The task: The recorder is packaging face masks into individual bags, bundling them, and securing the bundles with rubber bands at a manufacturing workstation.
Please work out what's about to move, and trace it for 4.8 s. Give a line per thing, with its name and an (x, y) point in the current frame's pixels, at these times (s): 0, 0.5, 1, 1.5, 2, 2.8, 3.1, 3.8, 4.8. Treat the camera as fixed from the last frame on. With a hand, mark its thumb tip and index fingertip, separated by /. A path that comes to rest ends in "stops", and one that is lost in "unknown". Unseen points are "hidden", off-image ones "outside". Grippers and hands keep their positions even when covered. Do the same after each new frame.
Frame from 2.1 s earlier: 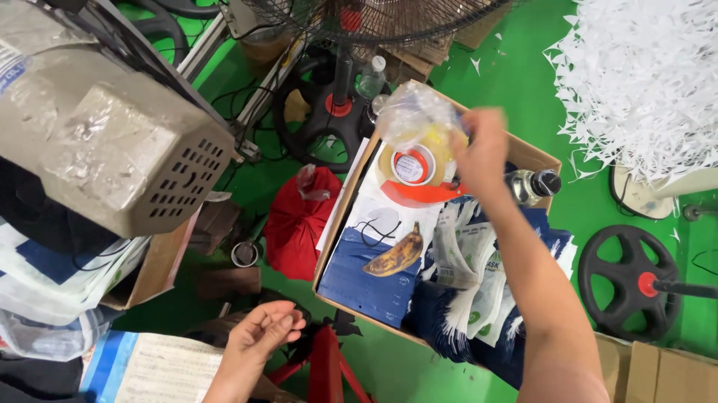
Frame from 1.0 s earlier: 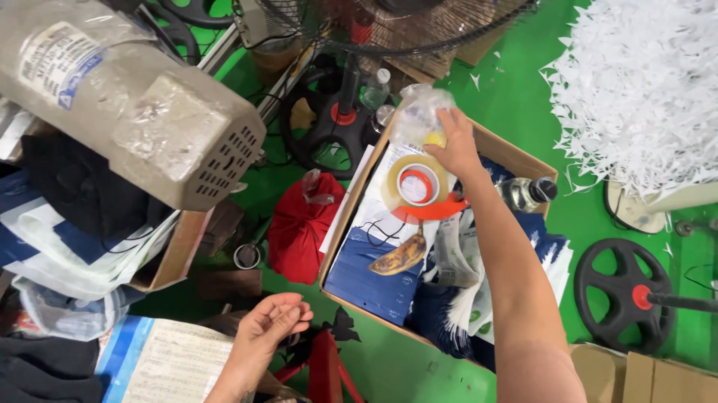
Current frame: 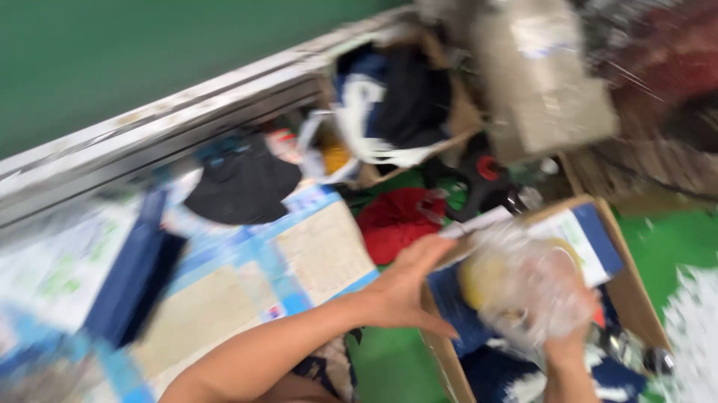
clear plastic bag with yellow food: (516, 282) (270, 305) (300, 223) (229, 229) stops
rolled bundle of mask pouches: hidden outside outside outside (109, 266) (107, 303) (109, 310) (119, 314) (132, 292)
left hand: (447, 331)/(446, 245) (303, 314)/(302, 287) outside outside outside (43, 320)/outside (56, 316)/(24, 246) (100, 301)/(65, 245) (151, 290)/(122, 245)
right hand: (538, 281)/(537, 265) (287, 297)/(282, 268) (313, 211)/(322, 181) (304, 218)/(326, 176) (85, 291)/(100, 244) (106, 322)/(91, 281) (99, 318)/(97, 290) (127, 310)/(132, 279) (126, 317)/(134, 303)

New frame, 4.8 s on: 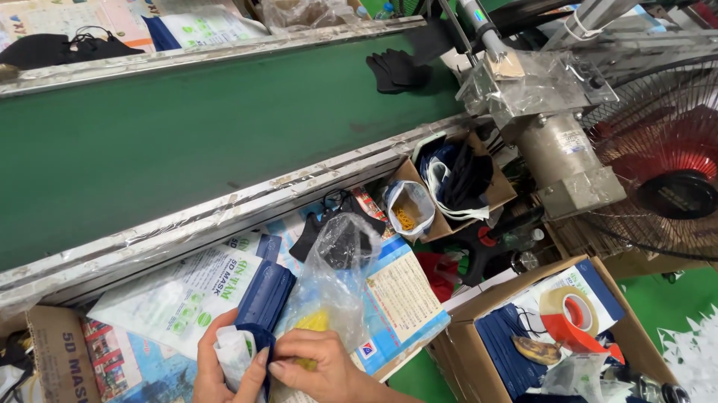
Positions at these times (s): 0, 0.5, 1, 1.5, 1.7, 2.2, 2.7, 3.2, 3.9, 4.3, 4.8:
rolled bundle of mask pouches: (245, 358) (256, 358) (294, 340) (266, 332) (272, 324) (260, 363) (158, 394) outside outside stops
single white and blue mask pouch: hidden hidden hidden (294, 322) (294, 323) (368, 262) (245, 327) (228, 336) (231, 307) (240, 345) (253, 394)
left hand: (263, 352)/(229, 315) (273, 353)/(237, 316) (305, 362)/(270, 318) (271, 348)/(235, 320) (271, 348)/(244, 318) (268, 394)/(261, 362) (139, 392)/(164, 377) outside (209, 362)/(225, 360) (226, 364)/(227, 365) outside
right hand: (276, 369)/(274, 358) (281, 356)/(276, 350) (304, 331)/(296, 321) (300, 331)/(303, 333) (298, 336)/(298, 336) (396, 225)/(379, 222) (280, 275)/(281, 276) (277, 283)/(277, 274) (296, 272)/(301, 246) (269, 351)/(266, 314) (279, 400)/(271, 388)

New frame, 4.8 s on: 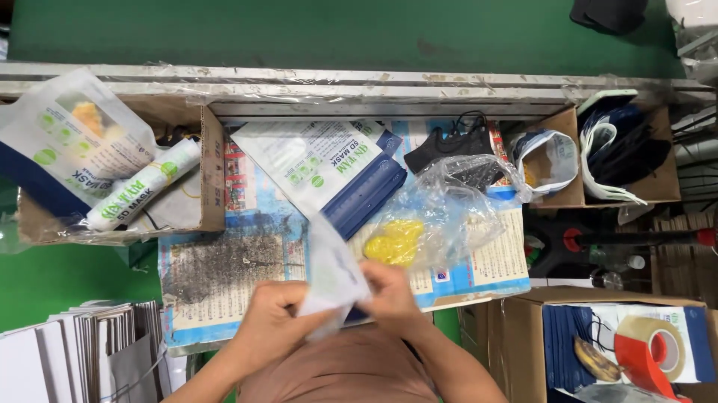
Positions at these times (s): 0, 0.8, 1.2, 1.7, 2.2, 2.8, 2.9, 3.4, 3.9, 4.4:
clear plastic bag with yellow food: (438, 221) (438, 221) (438, 221) (389, 234) (461, 283) (382, 242) (381, 229) (356, 293) (238, 311) (311, 278)
single white and blue mask pouch: (334, 274) (351, 322) (338, 310) (339, 306) (354, 278) (351, 251) (368, 271) (345, 265) (355, 293) (365, 318)
left hand: (330, 310)/(322, 314) (332, 277)/(338, 270) (316, 261)/(306, 270) (301, 264)/(297, 269) (318, 268)/(311, 273) (331, 274)/(323, 279) (343, 288)/(338, 289) (334, 258)/(327, 261) (325, 256)/(325, 246) (326, 238)/(327, 237)
right hand: (351, 291)/(347, 277) (391, 284)/(388, 278) (421, 264)/(469, 231) (397, 246)/(408, 219) (470, 257)/(482, 242) (417, 208)/(412, 194) (421, 198)/(422, 192) (454, 267)/(406, 251) (374, 291)/(354, 254) (376, 271)/(370, 250)

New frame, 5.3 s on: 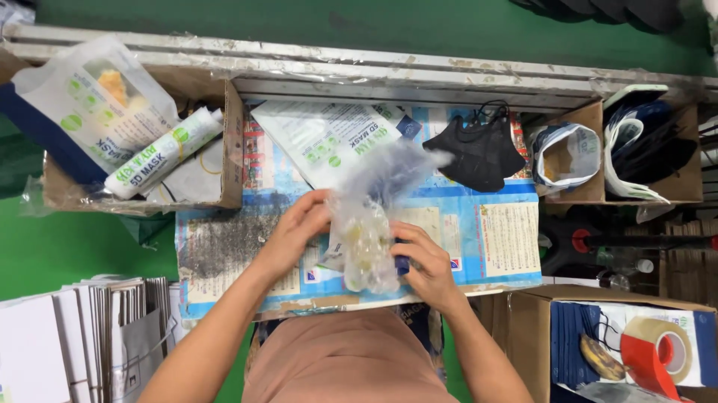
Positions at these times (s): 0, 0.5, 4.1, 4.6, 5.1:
clear plastic bag with yellow food: (370, 213) (370, 235) (704, 390) stops
single white and blue mask pouch: (365, 255) (391, 270) hidden outside outside
left hand: (329, 218)/(341, 202) (349, 260)/(353, 242) (453, 335)/(455, 330) (443, 323)/(446, 320) (447, 319)/(451, 317)
right hand: (396, 263)/(393, 252) (417, 271)/(423, 264) unknown

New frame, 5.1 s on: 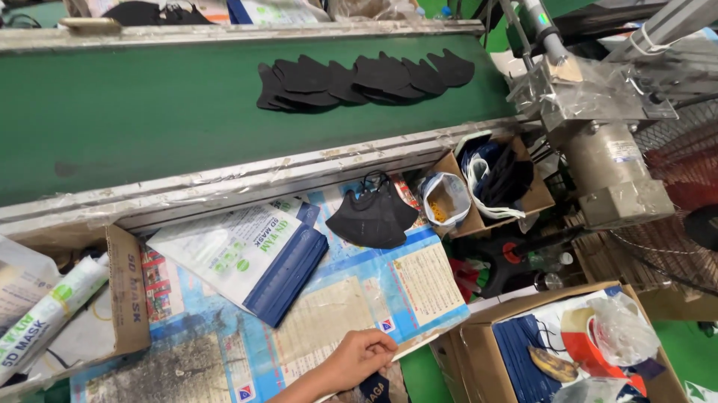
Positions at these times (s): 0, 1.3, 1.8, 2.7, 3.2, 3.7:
white and blue mask pouch holding snacks: (20, 280) outside (16, 288) (24, 288) (26, 300) (22, 317)
left hand: (389, 356)/(393, 353) (15, 299)/outside outside outside outside outside
right hand: outside/(528, 396) (365, 295)/(367, 293) (368, 293)/(370, 289) (364, 293)/(367, 289) (75, 347)/(25, 342) outside

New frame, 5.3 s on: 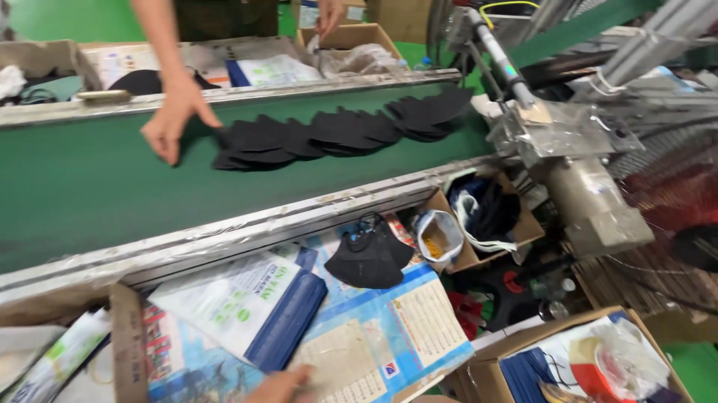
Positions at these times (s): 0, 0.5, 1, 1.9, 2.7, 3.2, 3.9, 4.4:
bunch of black masks: (497, 209) (497, 209) (497, 209) (497, 209) (497, 209) (500, 209) (503, 208) (516, 189)
folded stack of white and blue pouches: (468, 218) (468, 218) (468, 218) (468, 218) (468, 218) (468, 218) (468, 218) (484, 231)
left hand: (302, 393)/(310, 371) (377, 382)/(377, 372) (369, 358)/(371, 351) (364, 366)/(362, 356) (359, 372)/(356, 363) (356, 384)/(352, 370) (474, 252)/(476, 227) (475, 242)/(465, 224)

